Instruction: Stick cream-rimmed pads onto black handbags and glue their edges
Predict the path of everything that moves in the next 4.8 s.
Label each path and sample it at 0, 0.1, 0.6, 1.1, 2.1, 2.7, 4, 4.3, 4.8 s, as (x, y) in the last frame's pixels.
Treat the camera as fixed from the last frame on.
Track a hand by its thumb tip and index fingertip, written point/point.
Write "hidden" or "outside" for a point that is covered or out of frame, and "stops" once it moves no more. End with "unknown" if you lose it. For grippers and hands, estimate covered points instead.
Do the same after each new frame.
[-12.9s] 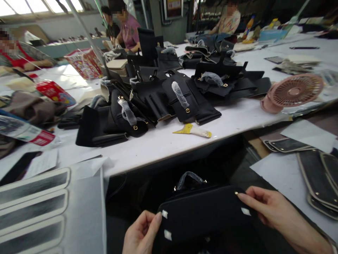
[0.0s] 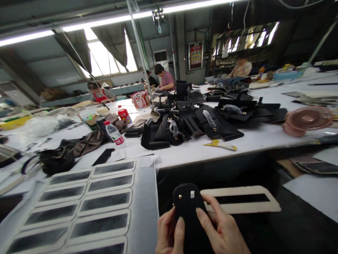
black base pad with metal studs: (190, 222) (190, 221) (192, 222) (205, 228) (224, 249) (222, 245) (222, 241) (226, 241) (227, 242)
right hand: (199, 207)/(196, 198) (198, 205)/(195, 197) (201, 199)/(203, 212) (208, 200)/(213, 212) (224, 219)/(234, 228) (226, 219)/(229, 223) (230, 220)/(228, 218) (231, 220)/(230, 218) (226, 217)/(230, 217)

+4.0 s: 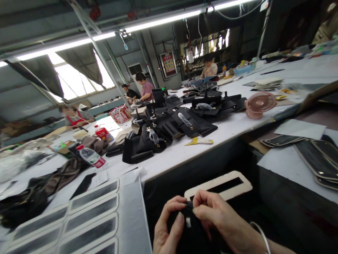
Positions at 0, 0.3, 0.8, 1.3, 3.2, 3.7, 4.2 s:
left hand: (181, 211)/(183, 210) (184, 209)/(186, 209) (186, 208)/(187, 208) (183, 206)/(182, 201) unknown
right hand: (197, 214)/(197, 213) (198, 214)/(198, 212) (197, 212)/(200, 211) (192, 212)/(194, 211) (218, 226)/(207, 229) outside unknown

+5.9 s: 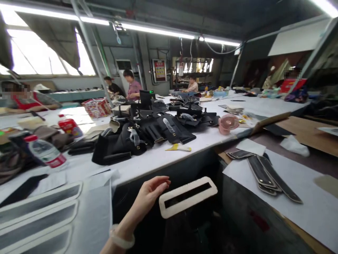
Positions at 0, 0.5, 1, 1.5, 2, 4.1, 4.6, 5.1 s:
black handbag with wrapped handle: (176, 130) (176, 130) (179, 118) (200, 135) (232, 178) outside (261, 253) (329, 239)
left hand: (168, 183)/(169, 179) (152, 163)/(153, 164) (163, 155)/(164, 153) (208, 161)/(196, 163) (240, 220)/(232, 211) outside unknown

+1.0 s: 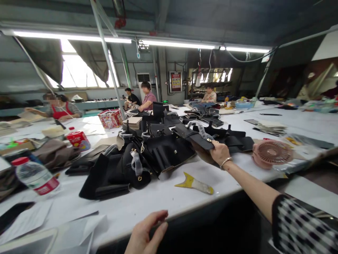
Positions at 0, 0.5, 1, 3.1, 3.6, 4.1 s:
black handbag with wrapped handle: (198, 143) outside hidden hidden hidden hidden
right hand: (207, 146)/(209, 146) (315, 233)/outside unknown

